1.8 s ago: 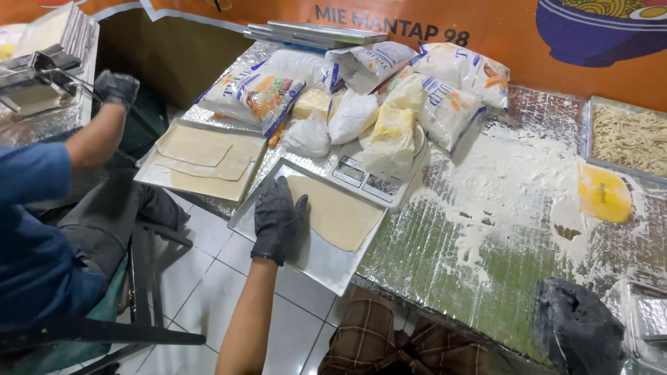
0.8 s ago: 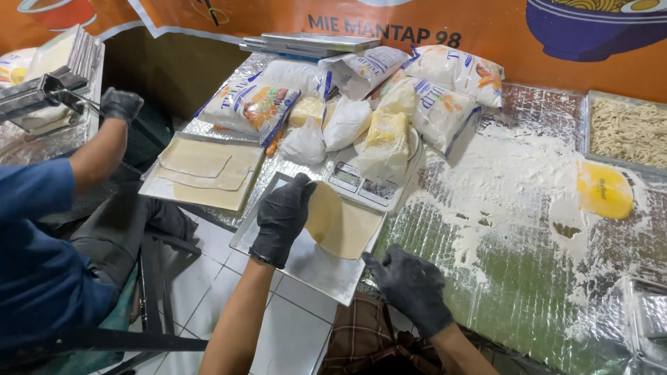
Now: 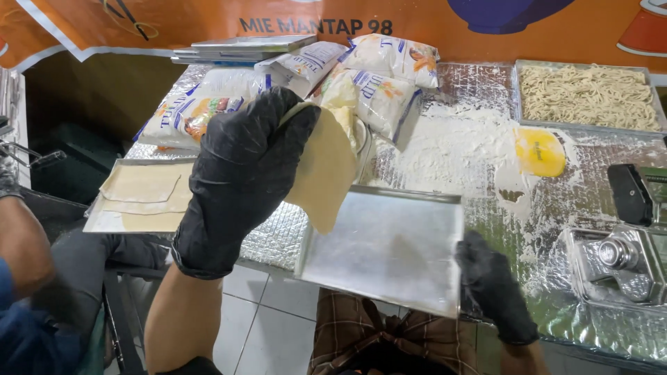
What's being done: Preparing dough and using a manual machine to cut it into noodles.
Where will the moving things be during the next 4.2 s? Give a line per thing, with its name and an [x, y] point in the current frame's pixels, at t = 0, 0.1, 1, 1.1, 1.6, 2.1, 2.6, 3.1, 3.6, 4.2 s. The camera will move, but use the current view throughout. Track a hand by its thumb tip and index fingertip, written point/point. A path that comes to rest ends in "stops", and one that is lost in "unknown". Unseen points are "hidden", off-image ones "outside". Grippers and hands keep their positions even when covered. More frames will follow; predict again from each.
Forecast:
pale rolled dough sheet: [321, 167] [329, 174] [306, 224] [306, 225] [294, 226] stops
shallow rectangular metal tray: [381, 249] [418, 239] [470, 208] [468, 205] [445, 210] [511, 154] [579, 178] [574, 174] [590, 183] [594, 183]
left hand: [306, 111]/[301, 133] [310, 109]/[300, 140] [261, 196]/[263, 206] [258, 199]/[256, 204] [394, 194]/[383, 185] [437, 153]/[431, 130] [521, 174]/[507, 148] [507, 185]/[496, 149] [535, 202]/[533, 205] [545, 190]/[520, 156]
right hand: [460, 247]/[455, 256] [501, 247]/[496, 257] [541, 248]/[544, 241] [541, 247]/[542, 247] [526, 230]/[527, 229] [522, 262]/[516, 258] [521, 270]/[520, 256] [515, 272]/[514, 257] [510, 297]/[502, 285] [515, 285]/[518, 269]

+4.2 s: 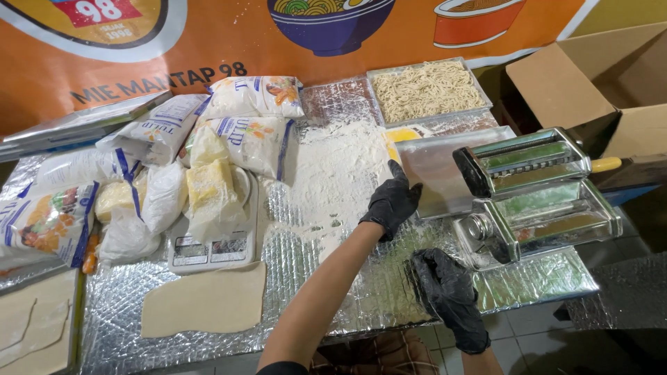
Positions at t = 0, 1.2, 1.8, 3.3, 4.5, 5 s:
pale rolled dough sheet: [204, 302] [217, 302] [324, 188] [329, 168] stops
left hand: [420, 186]/[393, 160] [169, 290]/[161, 294] [274, 173]/[273, 176] [320, 248]/[324, 228] [317, 193]/[309, 174] [305, 187]/[295, 168]
right hand: [431, 273]/[430, 257] [248, 283]/[254, 275] [358, 154]/[362, 152] [324, 254]/[323, 241] [328, 175]/[341, 154] [306, 213]/[299, 181]

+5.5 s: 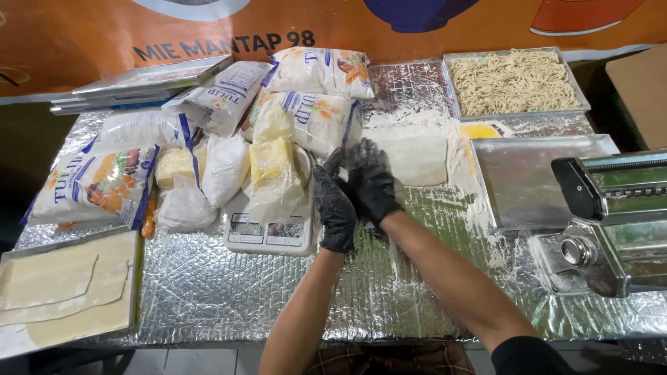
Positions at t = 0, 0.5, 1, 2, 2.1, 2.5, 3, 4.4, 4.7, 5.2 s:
pale rolled dough sheet: [404, 159] [404, 159] [404, 180] [402, 167] stops
left hand: [321, 154]/[339, 141] [342, 163]/[348, 146] [385, 167]/[383, 137] [368, 205]/[366, 186] [368, 215]/[354, 191] [385, 218]/[369, 197] [395, 179]/[387, 157] [380, 197]/[372, 172] [375, 194]/[363, 169] [362, 183]/[349, 164]
right hand: [336, 176]/[352, 148] [402, 153]/[406, 131] [401, 156]/[406, 144] [428, 194]/[438, 176] [438, 219]/[448, 202] [379, 214]/[381, 193] [404, 166]/[400, 147] [417, 165]/[425, 144] [386, 194]/[394, 161] [360, 193]/[363, 166]

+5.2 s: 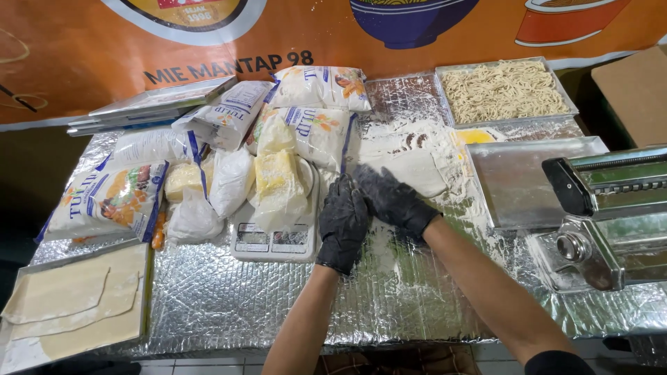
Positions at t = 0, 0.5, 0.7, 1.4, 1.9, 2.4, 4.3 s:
pale rolled dough sheet: [398, 170] [398, 170] [398, 170] [389, 179] [399, 171] [413, 162] [398, 146]
left hand: [359, 189]/[346, 173] [357, 185]/[348, 164] [378, 200]/[369, 179] [362, 186]/[360, 172] [357, 178]/[362, 180] [405, 177]/[410, 157] [359, 133]/[364, 125]
right hand: [358, 200]/[360, 175] [346, 206]/[338, 186] [385, 182]/[385, 154] [374, 188]/[377, 157] [391, 157]/[397, 143] [406, 139]/[407, 133] [399, 185]/[403, 182]

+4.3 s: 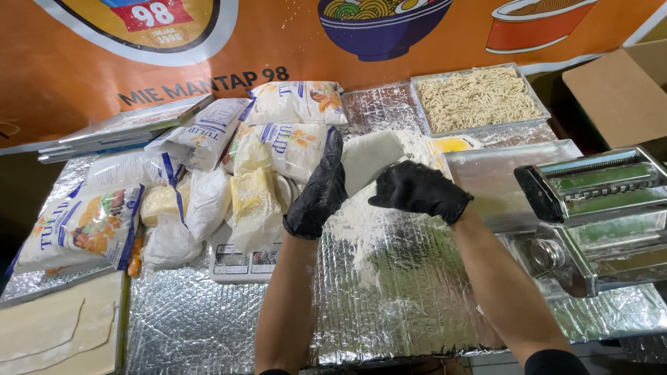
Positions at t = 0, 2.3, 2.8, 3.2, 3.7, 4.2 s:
pale rolled dough sheet: [369, 161] [370, 165] [372, 177] [380, 167] [376, 150] [370, 164]
left hand: [331, 149]/[337, 140] [335, 151]/[350, 139] [332, 157]/[350, 147] [335, 158]/[353, 149] [349, 165]/[350, 152] [333, 133]/[349, 131]
right hand: [376, 199]/[380, 195] [411, 129]/[400, 139] [374, 169]/[366, 165] [377, 182]/[368, 181] [380, 168]/[383, 146] [382, 172]/[388, 171]

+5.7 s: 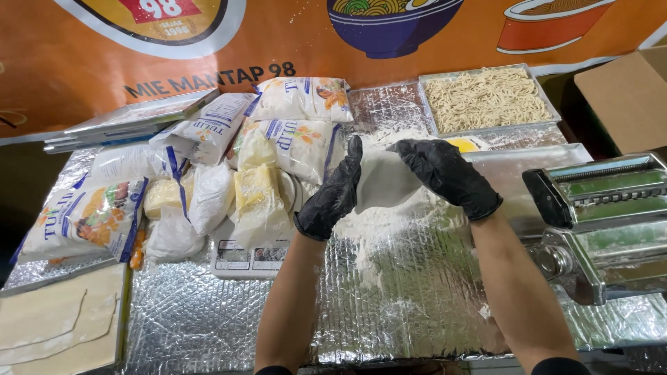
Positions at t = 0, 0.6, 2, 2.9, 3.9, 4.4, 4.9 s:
pale rolled dough sheet: [384, 178] [376, 159] [379, 168] [379, 177] [372, 158] [383, 164] [379, 176]
left hand: [334, 158]/[355, 145] [327, 126]/[342, 129] [366, 138]/[379, 150] [334, 128]/[353, 141] [345, 139]/[357, 148] [358, 165]/[355, 146] [369, 170]/[381, 147]
right hand: [397, 154]/[385, 144] [376, 182]/[389, 175] [381, 177]/[370, 173] [389, 163]/[382, 153] [388, 187]/[367, 194] [377, 225]/[368, 222] [387, 158]/[372, 142]

